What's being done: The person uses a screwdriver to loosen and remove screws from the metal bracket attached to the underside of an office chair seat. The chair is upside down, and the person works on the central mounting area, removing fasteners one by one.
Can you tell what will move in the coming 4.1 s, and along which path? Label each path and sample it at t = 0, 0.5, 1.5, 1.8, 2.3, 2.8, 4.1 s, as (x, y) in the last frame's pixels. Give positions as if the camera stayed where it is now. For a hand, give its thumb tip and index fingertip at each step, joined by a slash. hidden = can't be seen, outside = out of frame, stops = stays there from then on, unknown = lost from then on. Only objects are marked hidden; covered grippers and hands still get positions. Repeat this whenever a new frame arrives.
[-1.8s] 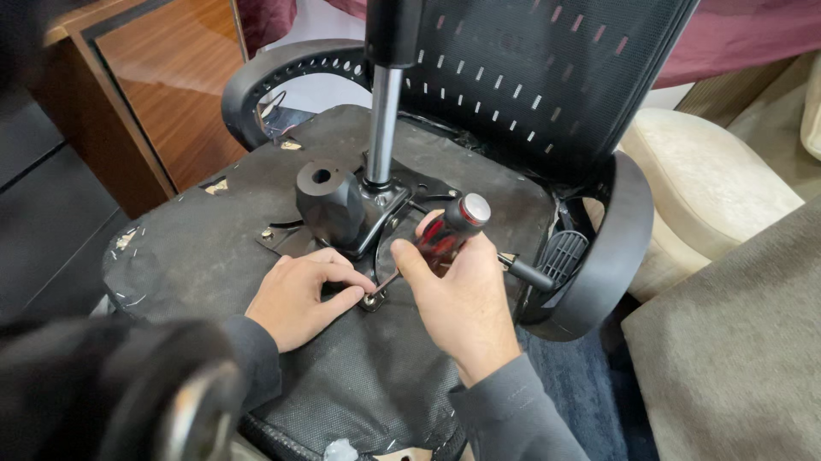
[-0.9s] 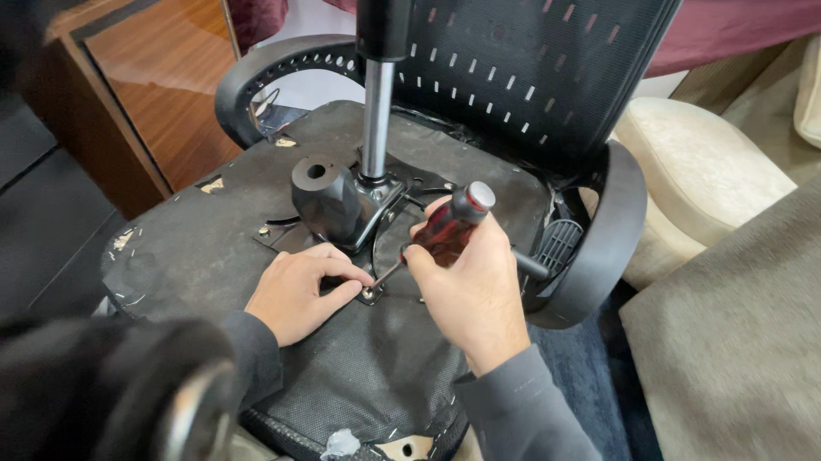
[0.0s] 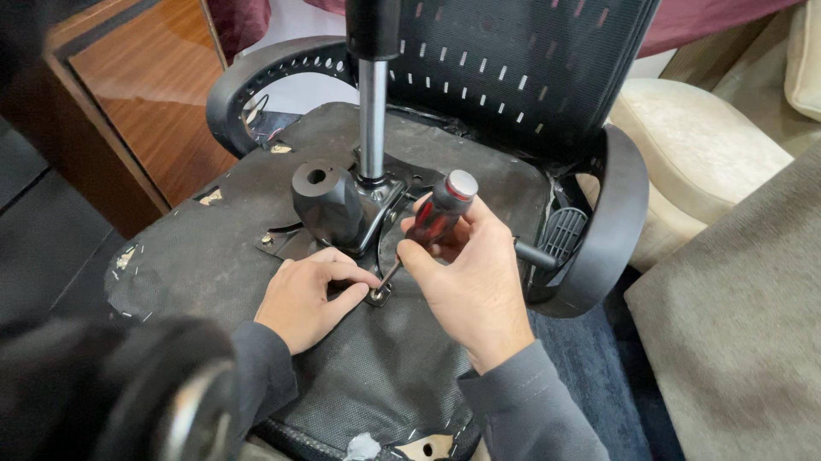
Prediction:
red and black screwdriver: (430, 224) (452, 236) (452, 237) (453, 238) (459, 240) (446, 245) (449, 243)
right hand: (402, 245)/(415, 217) (421, 240)/(434, 222) (415, 238)/(428, 244) (420, 245)/(435, 226) (425, 242)/(440, 239) (409, 256)/(420, 244) (428, 255)/(436, 222)

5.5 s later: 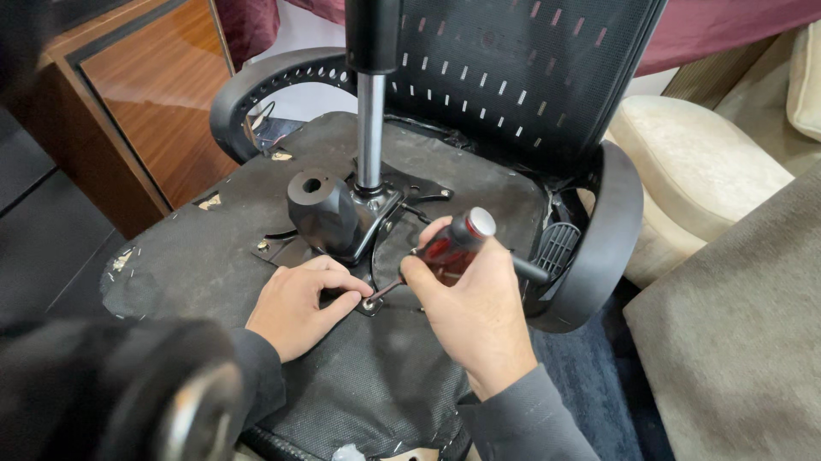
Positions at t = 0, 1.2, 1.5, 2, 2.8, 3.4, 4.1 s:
right hand: (405, 264)/(421, 246) (424, 257)/(435, 232) (416, 261)/(429, 234) (404, 257)/(419, 256) (408, 264)/(427, 247) (416, 263)/(423, 228) (415, 254)/(428, 233)

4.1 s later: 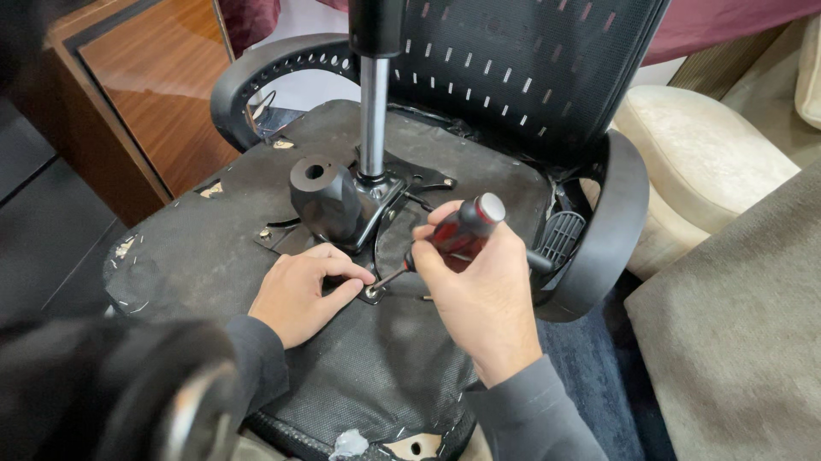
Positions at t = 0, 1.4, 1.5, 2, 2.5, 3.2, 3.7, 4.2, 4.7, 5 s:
right hand: (418, 242)/(431, 220) (418, 246)/(438, 232) (416, 251)/(434, 231) (419, 242)/(435, 224) (411, 237)/(430, 212) (409, 244)/(422, 236) (413, 252)/(424, 218) (405, 255)/(420, 235) (407, 260)/(420, 242) (410, 240)/(422, 236)

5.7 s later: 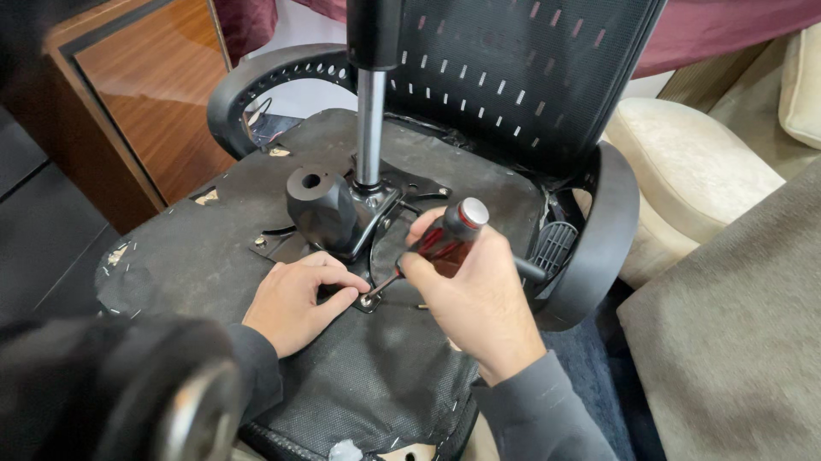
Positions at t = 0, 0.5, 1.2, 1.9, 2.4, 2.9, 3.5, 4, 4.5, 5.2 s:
red and black screwdriver: (436, 243) (438, 253) (437, 263) (440, 245) (438, 244) (435, 243) (428, 242) (438, 243) (437, 247) (446, 258)
right hand: (405, 261)/(413, 242) (403, 264)/(421, 251) (411, 275)/(418, 243) (407, 259)/(421, 244) (411, 258)/(415, 233) (401, 260)/(413, 246) (399, 270)/(411, 245) (409, 261)/(416, 234) (399, 262)/(415, 246) (419, 267)/(435, 240)

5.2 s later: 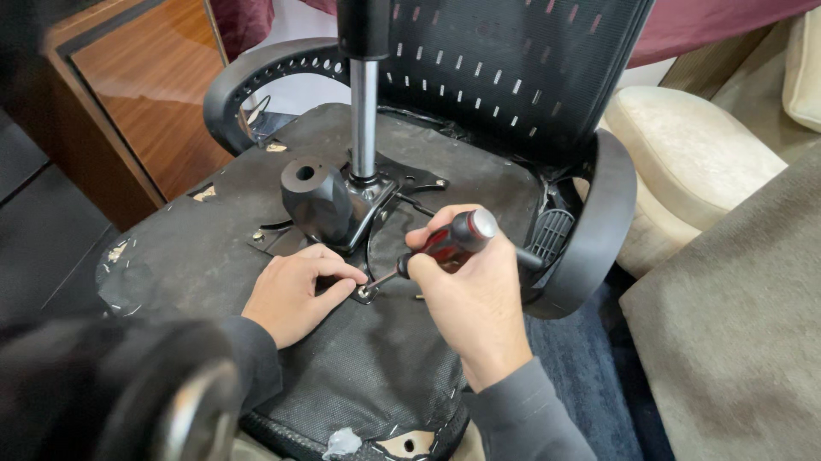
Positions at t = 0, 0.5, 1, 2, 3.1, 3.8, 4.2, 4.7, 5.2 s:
red and black screwdriver: (441, 247) (447, 235) (434, 234) (419, 244) (434, 225) (431, 236) (433, 232) (439, 229) (431, 237)
right hand: (414, 257)/(430, 229) (407, 244)/(432, 232) (401, 247)/(422, 243) (380, 255)/(391, 241) (401, 238)/(414, 216) (401, 259)/(408, 225) (416, 263)/(414, 218) (403, 244)/(426, 236) (400, 248)/(416, 242)

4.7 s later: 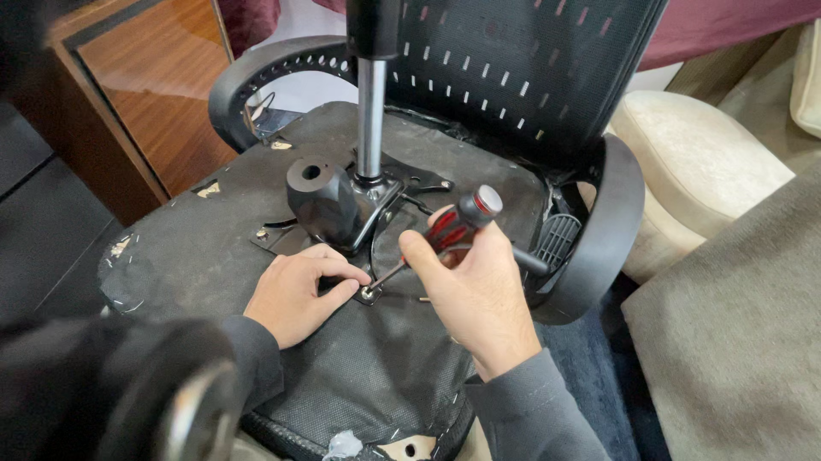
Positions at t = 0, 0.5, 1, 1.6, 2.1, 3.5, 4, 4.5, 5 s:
red and black screwdriver: (445, 232) (438, 239) (428, 231) (443, 235) (437, 232) (444, 239) stops
right hand: (410, 246)/(432, 238) (407, 250)/(423, 243) (402, 252)/(412, 214) (411, 252)/(429, 231) (417, 252)/(427, 213) (416, 254)/(430, 222) (415, 248)/(429, 235) (417, 254)/(427, 214) (416, 246)/(427, 238)

